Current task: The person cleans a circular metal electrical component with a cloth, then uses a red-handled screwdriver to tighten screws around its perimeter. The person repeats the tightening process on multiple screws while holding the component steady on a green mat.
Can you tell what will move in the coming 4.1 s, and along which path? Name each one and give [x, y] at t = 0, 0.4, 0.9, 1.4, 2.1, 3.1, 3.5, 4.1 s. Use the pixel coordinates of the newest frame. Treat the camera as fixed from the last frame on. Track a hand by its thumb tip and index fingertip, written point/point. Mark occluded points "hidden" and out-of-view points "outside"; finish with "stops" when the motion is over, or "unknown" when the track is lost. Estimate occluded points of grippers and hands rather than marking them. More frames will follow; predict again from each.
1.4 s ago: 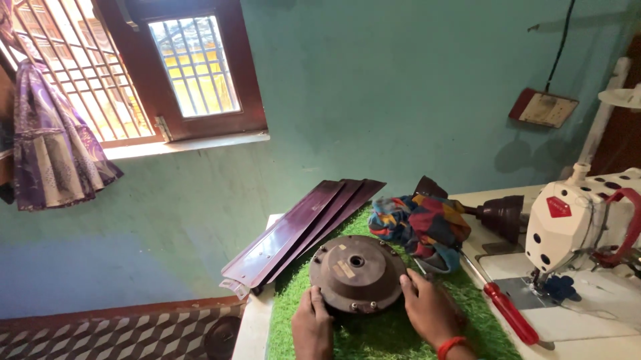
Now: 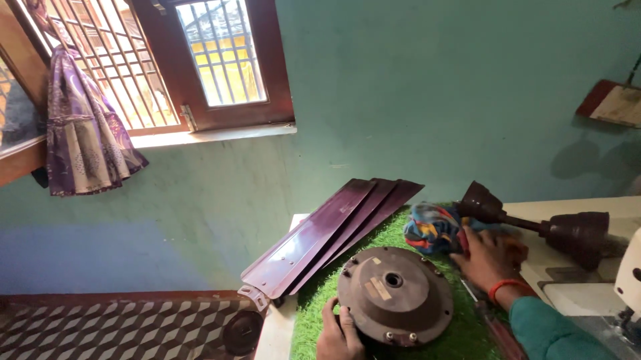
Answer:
round brown metal fan motor: [395, 295] [395, 294] [381, 301] [397, 282] [392, 296] [399, 293] [406, 287] [410, 285]
multicolored cloth: [451, 232] [425, 235] [357, 279] [354, 287] [393, 252] [370, 277] [359, 286] [359, 286]
left hand: [344, 308]/[335, 296] [344, 305]/[340, 292] [353, 309]/[341, 307] [356, 314]/[353, 302] [366, 312]/[347, 288] [358, 310]/[344, 287] [351, 316]/[353, 297] [355, 313]/[352, 308]
right hand: [454, 256]/[467, 227] [439, 229]/[446, 225] [355, 293]/[351, 267] [356, 314]/[346, 305] [397, 265]/[377, 248] [355, 286]/[355, 277] [351, 309]/[352, 301] [366, 313]/[351, 300]

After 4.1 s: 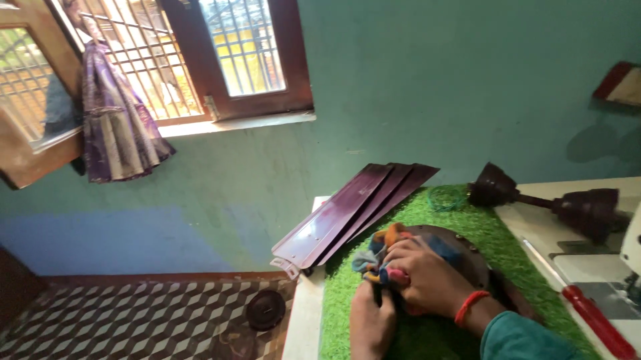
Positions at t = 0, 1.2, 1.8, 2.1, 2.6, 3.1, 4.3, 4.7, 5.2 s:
round brown metal fan motor: [439, 263] [435, 279] [443, 270] [439, 276] [437, 281] [447, 289] [410, 276] [428, 268] [422, 267]
multicolored cloth: [396, 258] [406, 256] [403, 265] [399, 259] [427, 238] [479, 262] [384, 239] [391, 256] [401, 280]
left hand: [385, 289]/[382, 285] [401, 293]/[382, 270] [402, 294]/[389, 278] [392, 290]/[377, 266] [396, 294]/[389, 267] [396, 282]/[393, 263] [382, 278]/[349, 257] [368, 282]/[348, 259] [351, 271]/[374, 267]
right hand: [397, 288]/[383, 276] [400, 259]/[404, 243] [388, 279]/[386, 270] [397, 259]/[388, 240] [432, 237]/[422, 227] [483, 256]/[484, 254] [395, 244]/[387, 233] [383, 275]/[379, 266] [391, 313]/[378, 290]

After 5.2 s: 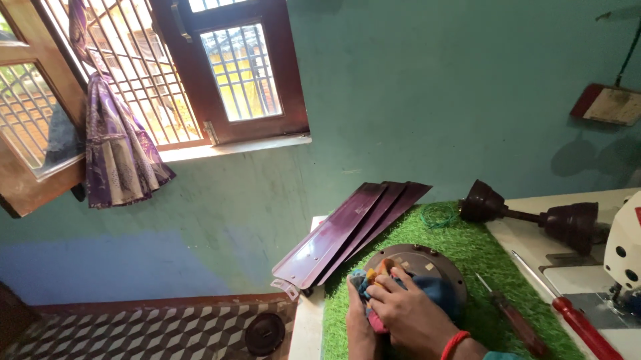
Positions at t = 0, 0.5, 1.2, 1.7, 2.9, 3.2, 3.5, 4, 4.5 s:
multicolored cloth: [396, 292] [412, 321] [401, 271] [421, 298] [408, 264] [405, 285] [423, 302] [417, 275] [420, 296]
left hand: [349, 286]/[371, 282] [366, 299]/[345, 274] [366, 296]/[360, 282] [373, 296]/[366, 277] [369, 292]/[360, 274] [382, 301]/[358, 270] [370, 287]/[349, 265] [366, 291]/[348, 271] [370, 296]/[356, 275]
right hand: [388, 325]/[374, 303] [431, 354]/[414, 329] [386, 291]/[376, 268] [455, 329]/[435, 301] [388, 297]/[382, 280] [397, 327]/[383, 313] [421, 314]/[429, 306] [385, 294]/[378, 258] [417, 337]/[394, 325]

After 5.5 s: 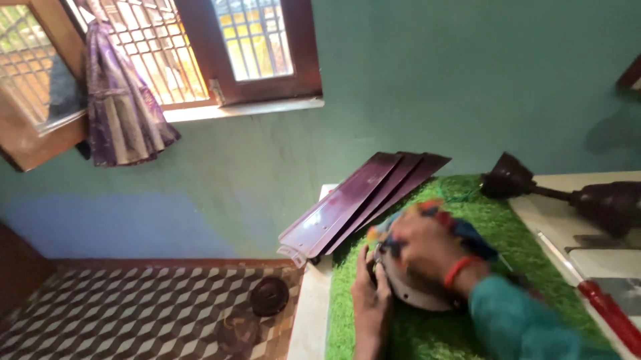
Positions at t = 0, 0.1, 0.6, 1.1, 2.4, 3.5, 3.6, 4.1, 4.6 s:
round brown metal fan motor: [423, 272] [424, 265] [431, 263] [433, 261] [427, 257] [433, 263] stops
multicolored cloth: [426, 228] [426, 241] [534, 260] [513, 222] [566, 230] stops
small screwdriver with dark red handle: [521, 283] [521, 283] [521, 283] [521, 283] [551, 283] [523, 263] [526, 266] [504, 266] [502, 268]
left hand: [379, 266]/[366, 243] [378, 264]/[366, 239] [379, 263]/[370, 243] [381, 261]/[373, 243] [385, 267]/[384, 257] [459, 317]/[431, 265] [458, 318]/[429, 265] [457, 320]/[429, 268] [453, 320]/[428, 267]
right hand: [399, 249]/[391, 238] [399, 277]/[389, 258] [541, 225]/[530, 221] [499, 233]/[506, 206] [530, 289]/[537, 274] [492, 247]/[505, 206] [490, 244]/[503, 202] [481, 243]/[470, 211] [468, 242]/[470, 220]

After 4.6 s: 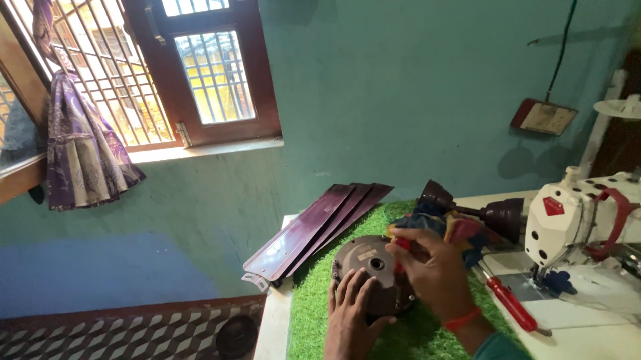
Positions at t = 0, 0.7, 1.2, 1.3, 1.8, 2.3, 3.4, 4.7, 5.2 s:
left hand: [393, 322]/[371, 278] [395, 324]/[345, 265] [396, 324]/[346, 266] [397, 322]/[345, 265] [395, 323]/[345, 268] [395, 326]/[346, 267] [395, 323]/[334, 270] [395, 326]/[338, 267] [389, 318]/[356, 272]

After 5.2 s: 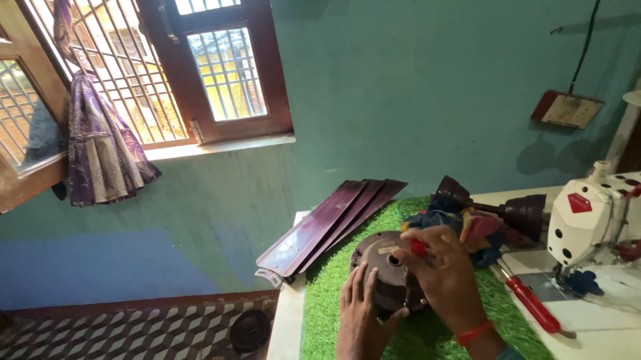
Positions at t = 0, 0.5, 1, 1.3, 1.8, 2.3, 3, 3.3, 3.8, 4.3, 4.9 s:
small screwdriver with dark red handle: [415, 262] [398, 266] [414, 264] [412, 268] [420, 267] [421, 261] [422, 266] [415, 262] [437, 262] [431, 263] [431, 271]
left hand: [405, 316]/[371, 269] [401, 311]/[398, 291] [401, 312]/[399, 287] [402, 315]/[399, 289] [404, 316]/[402, 291] [403, 317]/[400, 293] [404, 316]/[403, 304] stops
right hand: [399, 253]/[405, 238] [392, 253]/[387, 240] [406, 251]/[401, 236] [415, 253]/[407, 239] [402, 264]/[410, 240] [422, 253]/[418, 236] [419, 256]/[418, 238] [417, 258]/[407, 229] [440, 254]/[432, 226] [434, 253]/[421, 230] [426, 252]/[420, 237]

